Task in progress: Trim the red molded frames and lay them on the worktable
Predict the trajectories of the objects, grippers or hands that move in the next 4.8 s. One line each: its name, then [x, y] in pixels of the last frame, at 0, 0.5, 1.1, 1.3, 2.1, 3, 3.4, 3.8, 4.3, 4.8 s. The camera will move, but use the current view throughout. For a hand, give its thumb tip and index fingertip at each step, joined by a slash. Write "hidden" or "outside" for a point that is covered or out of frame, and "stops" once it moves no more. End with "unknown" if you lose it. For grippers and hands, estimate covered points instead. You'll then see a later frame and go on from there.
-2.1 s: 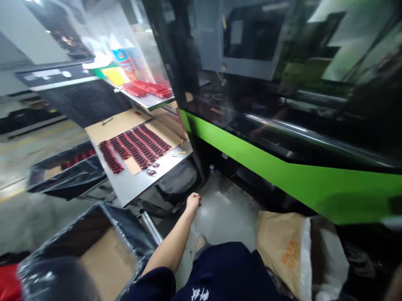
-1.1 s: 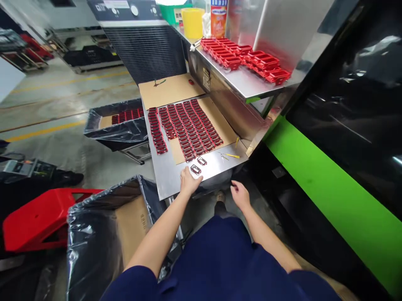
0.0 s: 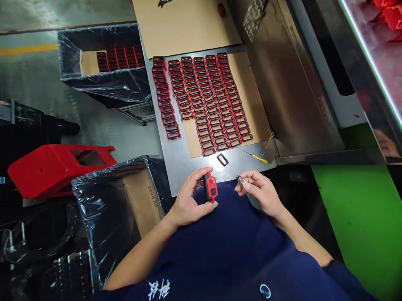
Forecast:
red and black molded frame: [210, 187] [213, 186] [213, 184] [213, 186] [216, 188] [217, 181] stops
yellow-handled trimming knife: [242, 181] [229, 179] [230, 178] [228, 177] [234, 180] [241, 183] [240, 191] [238, 192] [242, 185] [241, 176]
left hand: [215, 202]/[210, 170] [216, 199]/[212, 168] [218, 200]/[209, 171] [219, 201]/[210, 172] [216, 201]/[217, 171] [220, 191]/[222, 183] [224, 191]/[219, 175] [225, 195]/[217, 174] [220, 196]/[218, 171] [217, 192]/[212, 163]
right hand: [242, 184]/[239, 179] [225, 185]/[218, 182] [220, 185]/[216, 185] [219, 183]/[216, 184] [217, 188]/[219, 188] [220, 189]/[218, 187] [222, 192]/[218, 193] [221, 192]/[215, 196] [226, 184]/[220, 186] [225, 180]/[218, 177]

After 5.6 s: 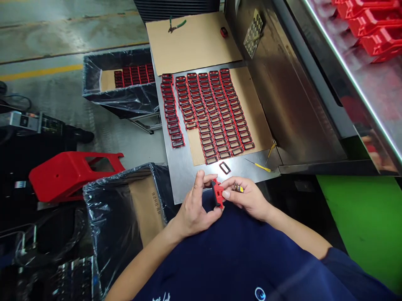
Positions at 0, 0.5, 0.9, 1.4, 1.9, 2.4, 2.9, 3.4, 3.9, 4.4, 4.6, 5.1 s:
red and black molded frame: [218, 194] [229, 195] [219, 189] [220, 189] [219, 186] [221, 184] [210, 190] [210, 193] [210, 194] [214, 193] [215, 192] [198, 178]
yellow-handled trimming knife: [238, 188] [235, 184] [236, 187] [237, 189] [233, 182] [234, 188] [242, 196] [237, 208] [235, 208] [236, 198] [236, 195] [237, 187]
left hand: [217, 202]/[201, 169] [216, 202]/[207, 175] [215, 202]/[205, 180] [212, 200]/[211, 202] [221, 204]/[200, 164] [225, 211]/[218, 174] [220, 207]/[220, 179] [228, 220]/[222, 180] [227, 222]/[224, 180] [226, 223]/[224, 182] [226, 222]/[222, 183] [212, 213]/[201, 183]
right hand: [222, 194]/[219, 191] [219, 186]/[224, 194] [218, 200]/[222, 192] [222, 207]/[219, 193] [225, 187]/[222, 190] [214, 198]/[218, 195] [237, 196]/[235, 196] [230, 220]/[234, 211] [229, 221]/[231, 213] [230, 220]/[229, 215] [229, 218]/[230, 218] [236, 176]/[229, 187]

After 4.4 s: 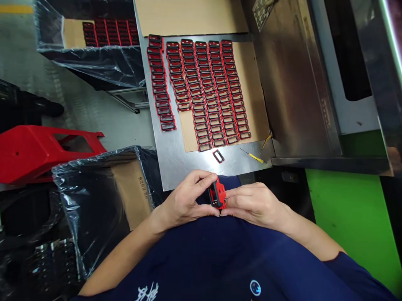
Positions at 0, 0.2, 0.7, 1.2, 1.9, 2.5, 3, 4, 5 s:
red and black molded frame: [217, 194] [217, 193] [198, 187] [170, 152] [170, 134] stops
red and black molded frame: [218, 156] [218, 156] [218, 156] [218, 156] [222, 157] [221, 175] [220, 185] [215, 184] hidden
yellow-handled trimming knife: [232, 191] [232, 187] [232, 178] [239, 182] [238, 187] [237, 179] [232, 177] [229, 178] [226, 168]
left hand: [220, 216]/[221, 174] [220, 215]/[219, 175] [205, 206]/[195, 173] [180, 154]/[169, 147] [223, 167]/[221, 160] [218, 191]/[214, 184] [222, 199]/[218, 195] [216, 195]/[211, 193] unknown
right hand: [225, 214]/[223, 208] [224, 212]/[225, 211] [233, 167]/[223, 178] [230, 183]/[231, 184] [231, 187]/[231, 190] [231, 181]/[223, 177] [219, 181]/[217, 183] [218, 188]/[219, 185] [222, 162]/[224, 169]

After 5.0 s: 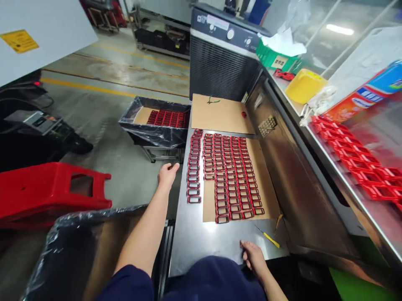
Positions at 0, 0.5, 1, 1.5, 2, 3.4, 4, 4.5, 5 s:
red and black molded frame: hidden hidden [203, 217] [247, 122] stops
red and black molded frame: [209, 177] [209, 177] [209, 177] [210, 175] [235, 241] [244, 271] [241, 278] [245, 275] [245, 272]
yellow-handled trimming knife: [243, 247] [242, 242] [250, 238] [251, 239] [254, 237] [275, 284] [274, 292] [272, 289] [277, 295]
right hand: [241, 239]/[241, 249] [243, 236]/[239, 244] [250, 239]/[246, 232] [252, 242]/[249, 235] [254, 240]/[253, 237] [261, 287]/[259, 287] [261, 294]/[256, 294] [260, 292]/[256, 293] [265, 291]/[259, 289]

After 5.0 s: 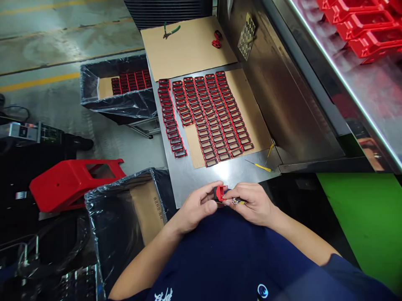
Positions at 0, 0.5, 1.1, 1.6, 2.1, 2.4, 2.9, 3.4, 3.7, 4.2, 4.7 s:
red and black molded frame: [219, 194] [218, 193] [221, 196] [219, 194] [219, 195] [216, 194] [219, 196] [218, 195] [195, 173] [183, 161] [182, 160]
yellow-handled trimming knife: [237, 201] [243, 182] [237, 184] [237, 189] [237, 200] [235, 201] [243, 185] [235, 185] [240, 181] [244, 176] [245, 176]
left hand: [215, 202]/[225, 184] [222, 208]/[206, 168] [220, 204]/[209, 172] [218, 204]/[203, 171] [218, 210]/[220, 180] [206, 188]/[225, 188] [215, 200]/[219, 181] [214, 199]/[222, 185] [197, 177]/[194, 166] [180, 164]/[180, 157] [182, 162]/[179, 146]
right hand: [225, 201]/[222, 202] [232, 186]/[225, 189] [222, 183]/[224, 191] [223, 200]/[226, 192] [227, 200]/[223, 201] [222, 203]/[221, 201] [231, 190]/[230, 186] [224, 192]/[226, 189] [229, 182]/[231, 183] [242, 176]/[239, 176] [245, 182]/[246, 176]

